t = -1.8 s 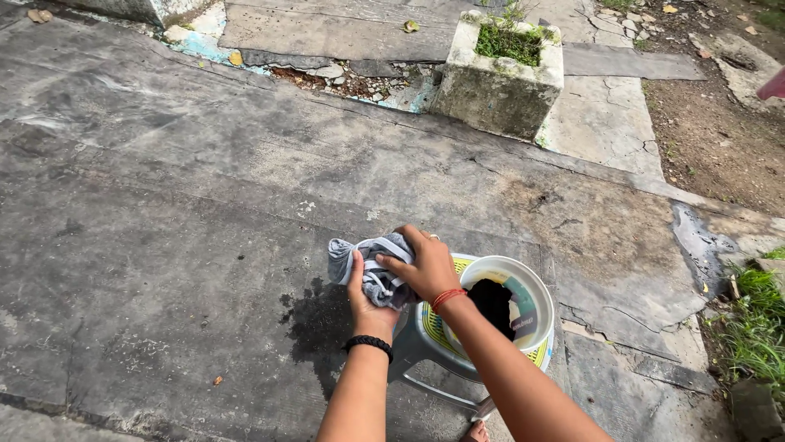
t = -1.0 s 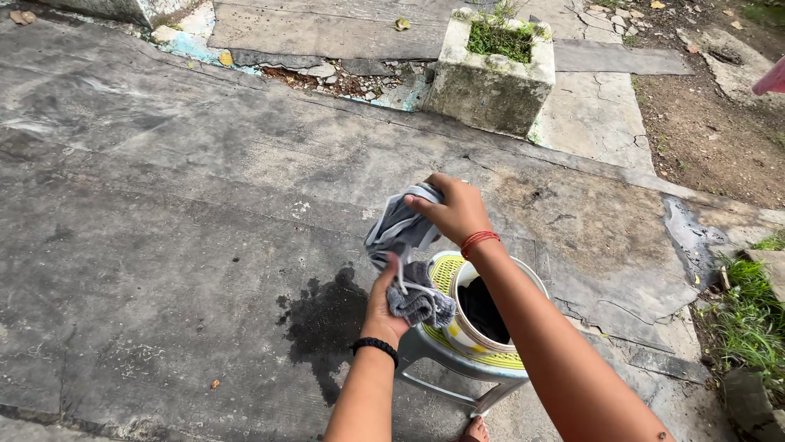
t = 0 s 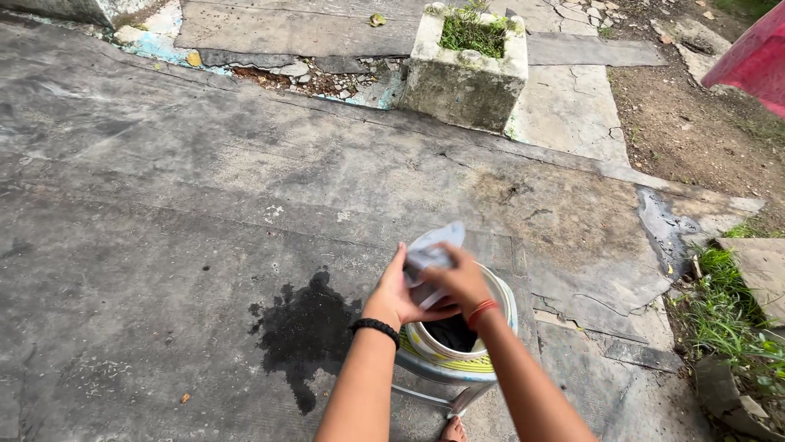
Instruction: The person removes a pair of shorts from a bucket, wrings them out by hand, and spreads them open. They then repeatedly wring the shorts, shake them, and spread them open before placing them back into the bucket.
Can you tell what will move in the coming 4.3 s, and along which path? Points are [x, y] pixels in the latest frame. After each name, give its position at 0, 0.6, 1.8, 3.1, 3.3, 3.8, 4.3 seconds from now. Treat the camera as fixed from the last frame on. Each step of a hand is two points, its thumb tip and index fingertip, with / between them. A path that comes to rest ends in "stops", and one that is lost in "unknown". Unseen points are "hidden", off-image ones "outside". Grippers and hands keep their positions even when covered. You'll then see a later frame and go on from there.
grey shorts with white trim: [429, 262] [376, 325] [440, 243] [409, 319] [414, 294] [407, 276] [445, 280]
left hand: [404, 246]/[435, 277] [378, 289]/[381, 293] [434, 267]/[435, 255] [422, 303]/[415, 300] [409, 312]/[402, 288] [412, 282]/[409, 271] [373, 245]/[370, 256]
right hand: [427, 273]/[426, 254] [396, 334]/[396, 279] [478, 229]/[476, 209] [420, 314]/[401, 270] [417, 307]/[409, 279] [428, 277]/[419, 257] [395, 302]/[385, 239]

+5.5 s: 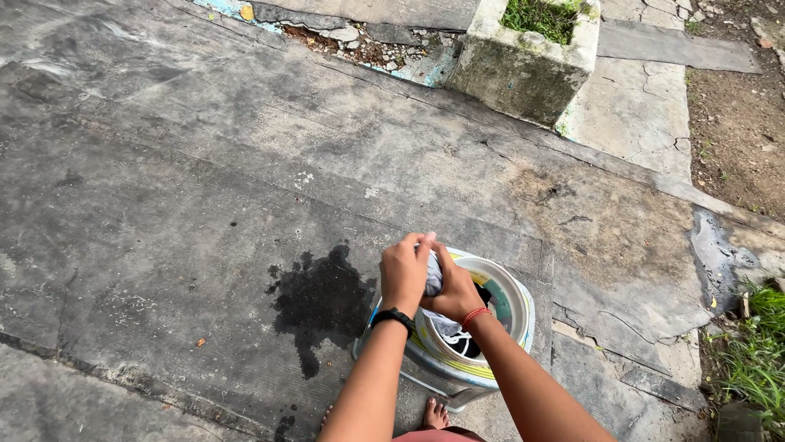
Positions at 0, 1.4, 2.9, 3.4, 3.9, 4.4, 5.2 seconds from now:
grey shorts with white trim: [433, 280] [429, 281] [388, 295] [379, 287] [393, 281] [388, 271] [391, 272]
left hand: [434, 234]/[421, 240] [437, 246]/[451, 237] [388, 250]/[446, 259] [404, 243]/[402, 238] [410, 229]/[404, 224] [421, 231]/[418, 222] [419, 231]/[418, 226]
right hand: [419, 299]/[428, 242] [441, 232]/[424, 177] [423, 229]/[365, 152] [339, 202]/[346, 194] [366, 184]/[372, 174] [381, 172]/[387, 164] [383, 175]/[387, 169]

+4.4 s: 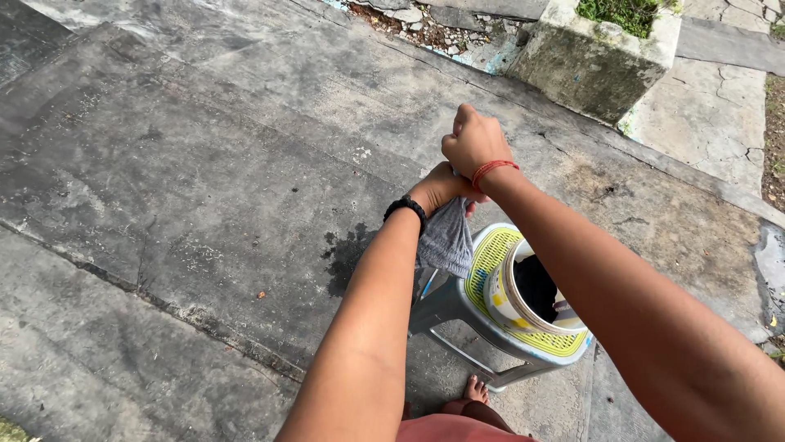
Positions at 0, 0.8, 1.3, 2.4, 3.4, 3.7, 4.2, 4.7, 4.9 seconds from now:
grey shorts with white trim: [446, 236] [448, 238] [445, 240] [449, 233] [463, 239] [448, 254] [458, 263] [442, 246] [436, 242]
left hand: [485, 201]/[481, 192] [483, 200]/[481, 196] [480, 203]/[479, 200] [485, 197]/[478, 191] [502, 213]/[506, 216] [486, 211]/[483, 211] [460, 198]/[454, 187] [470, 199]/[458, 197] [467, 209]/[459, 199]
right hand: [453, 139]/[460, 131] [454, 142]/[457, 137] [451, 148]/[456, 144] [466, 137]/[467, 137] [439, 154]/[453, 142] [430, 166]/[442, 148] [431, 173]/[439, 154] [423, 163]/[443, 144] [424, 165]/[445, 151]

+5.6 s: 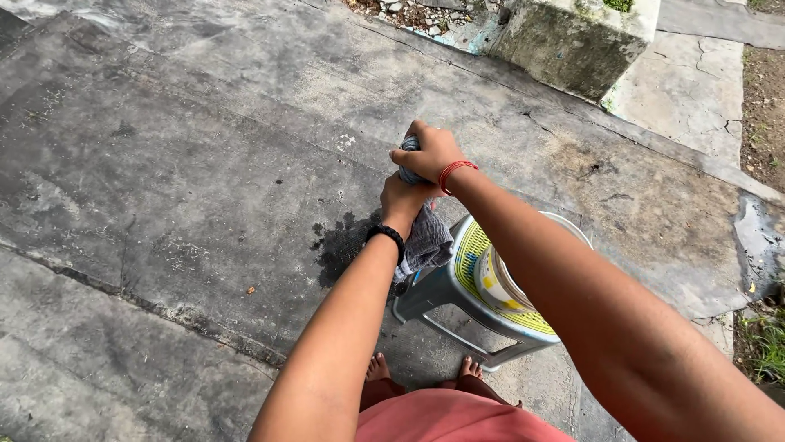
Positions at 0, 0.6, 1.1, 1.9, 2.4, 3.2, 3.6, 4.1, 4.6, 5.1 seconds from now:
grey shorts with white trim: [424, 233] [409, 209] [418, 223] [430, 245] [380, 175] [383, 144] [385, 192] [387, 185] [387, 218] [353, 229]
left hand: [447, 189]/[434, 188] [419, 174]/[452, 193] [457, 175]/[454, 180] [425, 168]/[408, 157] [374, 130]/[370, 142] [335, 123]/[334, 139] [359, 164]/[362, 152] [341, 157]/[344, 162] [320, 171]/[335, 174] [262, 245]/[264, 206]
right hand: [394, 156]/[411, 138] [437, 154]/[394, 82] [374, 98]/[393, 127] [377, 137]/[390, 144] [394, 189]/[389, 152] [386, 107]/[390, 119] [406, 159]/[415, 156] [434, 174]/[432, 152] [451, 173]/[445, 160] [443, 194]/[394, 172]

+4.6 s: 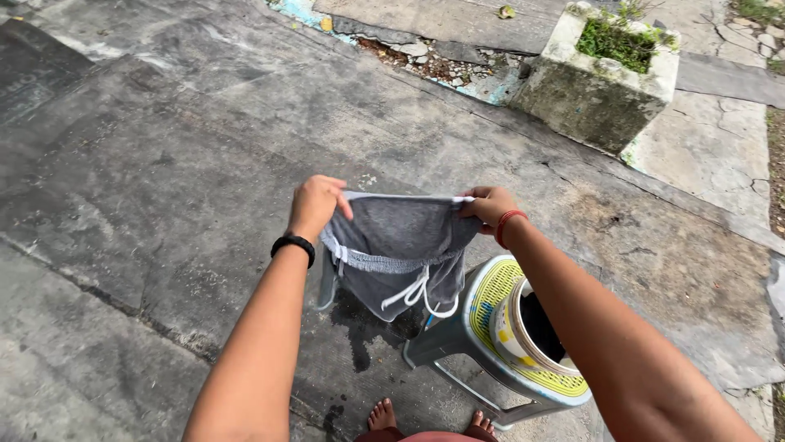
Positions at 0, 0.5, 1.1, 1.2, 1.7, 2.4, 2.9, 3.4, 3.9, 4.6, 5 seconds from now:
grey shorts with white trim: [396, 252] [363, 260] [399, 280] [404, 265] [437, 247] [464, 222] [406, 236] [345, 339] [448, 421] [387, 407] [387, 383]
left hand: [337, 203]/[350, 207] [276, 269]/[282, 232] [295, 246]/[291, 246] [304, 244]/[308, 245] [363, 251]/[349, 254] [525, 297]/[491, 278] [434, 326]/[443, 305] [326, 322]/[322, 291] outside/[462, 335] [387, 364]/[366, 350] [351, 348]/[330, 364]
right hand: [461, 213]/[457, 200] [450, 232]/[404, 208] [451, 239]/[440, 223] [461, 230]/[454, 211] [496, 200]/[477, 179] [490, 175]/[460, 155] [422, 123]/[409, 89] [466, 360]/[406, 331] [459, 314]/[389, 315] [319, 406]/[296, 377] [298, 358]/[301, 340]

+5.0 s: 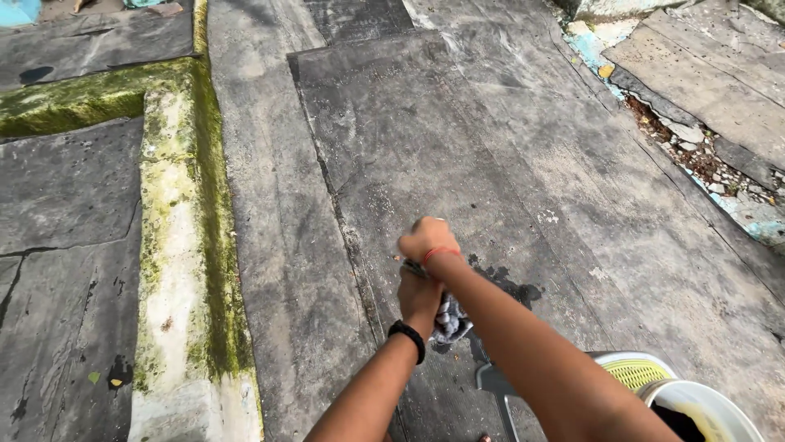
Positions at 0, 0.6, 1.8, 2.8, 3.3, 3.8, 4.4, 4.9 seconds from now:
grey shorts with white trim: [449, 314] [409, 210] [397, 99] [354, 9] outside outside outside outside
left hand: [444, 270]/[421, 270] [396, 187]/[442, 182] [401, 76]/[396, 69] [337, 2]/outside outside outside outside outside
right hand: [409, 245]/[417, 238] [451, 180]/[421, 182] [362, 49]/[364, 42] outside outside outside outside outside

